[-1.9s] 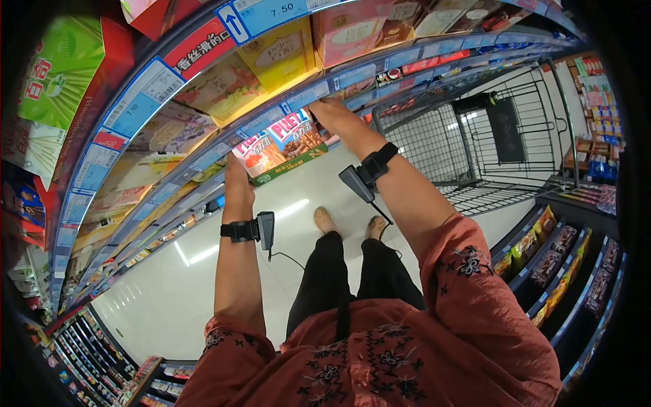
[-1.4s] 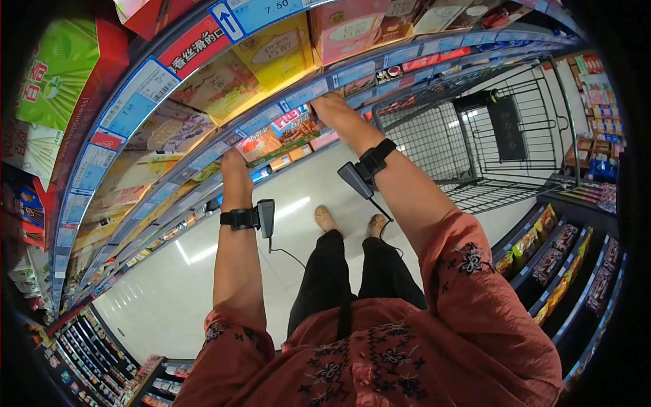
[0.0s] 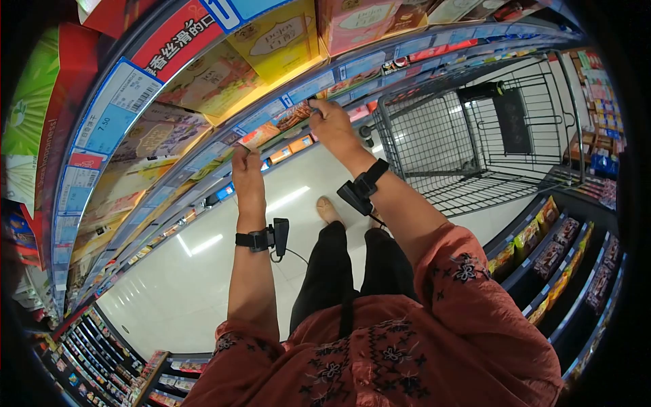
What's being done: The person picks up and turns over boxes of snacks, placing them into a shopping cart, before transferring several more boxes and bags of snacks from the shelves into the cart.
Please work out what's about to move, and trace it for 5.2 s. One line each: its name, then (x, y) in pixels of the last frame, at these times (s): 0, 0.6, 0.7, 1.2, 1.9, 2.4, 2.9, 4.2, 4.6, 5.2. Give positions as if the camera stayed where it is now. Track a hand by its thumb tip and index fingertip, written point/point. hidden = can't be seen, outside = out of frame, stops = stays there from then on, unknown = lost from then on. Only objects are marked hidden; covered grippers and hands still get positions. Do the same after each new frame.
gray wire shopping cart: (471, 135) (471, 135) (471, 135) (471, 135) (471, 135) (471, 135) (476, 146) (418, 194) (384, 208) (355, 237)
left hand: (255, 152)/(254, 147) (257, 141)/(256, 139) (258, 141)/(256, 137) (265, 157)/(251, 148) (259, 156)/(241, 146) (258, 169)/(243, 157) (250, 252)/(240, 238) (195, 317)/(197, 309) (173, 307)/(175, 301) (183, 325)/(185, 321)
right hand: (313, 114)/(311, 103) (314, 109)/(310, 98) (315, 111)/(310, 98) (315, 120)/(313, 102) (316, 136)/(317, 116) (407, 194)/(416, 180) (408, 222)/(413, 216) (331, 278)/(341, 262) (302, 285)/(311, 275) (267, 304)/(278, 291)

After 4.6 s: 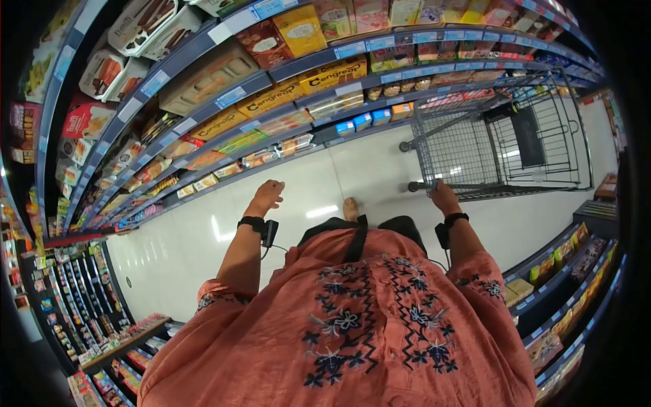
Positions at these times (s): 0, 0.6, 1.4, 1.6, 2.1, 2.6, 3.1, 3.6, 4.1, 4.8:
gray wire shopping cart: (488, 142) (474, 154) (452, 157) (448, 156) (441, 154) (435, 151) stops
left hand: (284, 183)/(282, 186) (268, 226)/(266, 229) (251, 216)/(251, 217) (244, 214)/(245, 215) (252, 195)/(245, 181) (281, 137)/(270, 117) (280, 127)/(270, 109) stops
right hand: (431, 190)/(437, 184) (393, 206)/(403, 198) (362, 210)/(375, 206) (351, 210)/(368, 205) (340, 212)/(357, 208) (338, 208)/(354, 202) (338, 205)/(349, 200) stops

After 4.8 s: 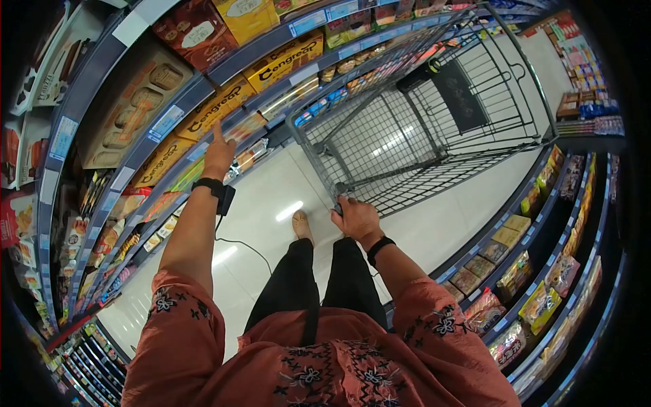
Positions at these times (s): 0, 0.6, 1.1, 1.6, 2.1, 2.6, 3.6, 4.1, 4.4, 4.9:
gray wire shopping cart: (415, 124) (416, 123) (418, 119) (421, 120) (408, 125) (399, 128) (404, 128) stops
left hand: (232, 141)/(214, 122) (269, 110)/(255, 88) (268, 107)/(254, 83) (263, 97)/(248, 75) (259, 108)/(240, 87) (192, 190)/(169, 176) (176, 182)/(157, 168) (180, 183)/(163, 168) (188, 180)/(171, 163) (182, 182)/(167, 167)
right hand: (333, 212)/(343, 202) (334, 212)/(344, 203) (334, 211)/(345, 202) (335, 211)/(346, 203) (335, 210)/(343, 200) (332, 209)/(340, 198) (342, 211)/(340, 198) (343, 210)/(342, 200) stops

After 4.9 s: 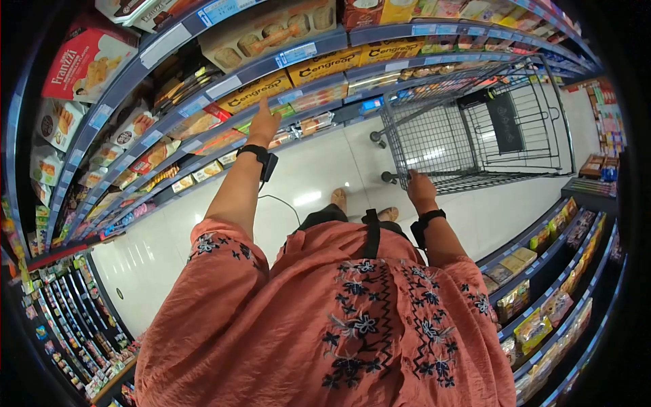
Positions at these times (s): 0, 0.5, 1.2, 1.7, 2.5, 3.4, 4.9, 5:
gray wire shopping cart: (470, 129) (468, 130) (466, 133) (465, 137) (461, 140) (457, 146) (470, 141) (470, 141)
left hand: (278, 114)/(263, 97) (269, 82)/(253, 83) (264, 80)/(257, 85) (332, 63)/(313, 68) (375, 68)/(368, 46) (373, 38)/(362, 50) (377, 52)/(383, 43) (376, 50)/(383, 42)
right hand: (412, 181)/(410, 173) (416, 184)/(413, 177) (418, 187)/(416, 178) (419, 188)/(416, 179) (424, 190)/(422, 183) (440, 193)/(437, 186) (408, 46)/(393, 53) (408, 45)/(393, 50)

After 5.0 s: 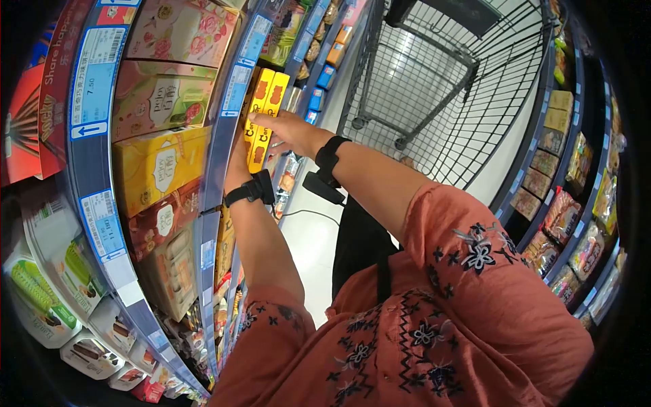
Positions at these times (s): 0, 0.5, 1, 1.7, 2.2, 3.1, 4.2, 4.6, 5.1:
stack of yellow Cengreap boxes: (262, 117) (269, 116) (298, 117) (396, 88) (449, 76) (415, 120) (439, 71) (444, 62) (446, 47)
left hand: (243, 132)/(238, 115) (251, 127)/(229, 120) (295, 129)/(258, 124) (428, 125)/(393, 81) (473, 74)/(456, 51) (434, 112)/(418, 99) (465, 73)/(458, 51) (471, 66)/(463, 46) (470, 76)/(453, 54)
right hand: (252, 116)/(253, 121) (266, 124)/(258, 123) (316, 133)/(302, 131) (451, 125)/(419, 111) (476, 88)/(458, 78) (431, 121)/(416, 119) (459, 76)/(446, 69) (463, 65)/(449, 57) (466, 57)/(456, 61)

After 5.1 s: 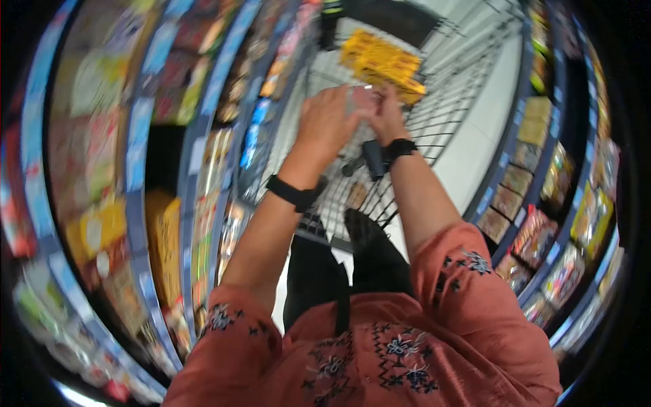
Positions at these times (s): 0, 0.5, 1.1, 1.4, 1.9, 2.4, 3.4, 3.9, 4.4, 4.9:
stack of yellow Cengreap boxes: (163, 229) (163, 229) (170, 232) (170, 232) (177, 230) (175, 230) (259, 198) (343, 177) (349, 170) (346, 169)
left hand: (361, 112)/(344, 88) (187, 261)/(168, 258) (161, 250)/(155, 248) (150, 246)/(148, 243) (161, 240)/(158, 237) (170, 246)/(153, 246) (261, 235)/(226, 209) (358, 185)/(343, 159) (361, 179)/(351, 155) (347, 185)/(347, 159)
right hand: (383, 82)/(372, 88) (241, 133)/(231, 133) (158, 250)/(167, 246) (153, 246)/(163, 242) (163, 250)/(164, 244) (178, 253)/(176, 244) (273, 247)/(260, 223) (342, 195)/(335, 184) (344, 183)/(339, 174) (346, 189)/(342, 193)

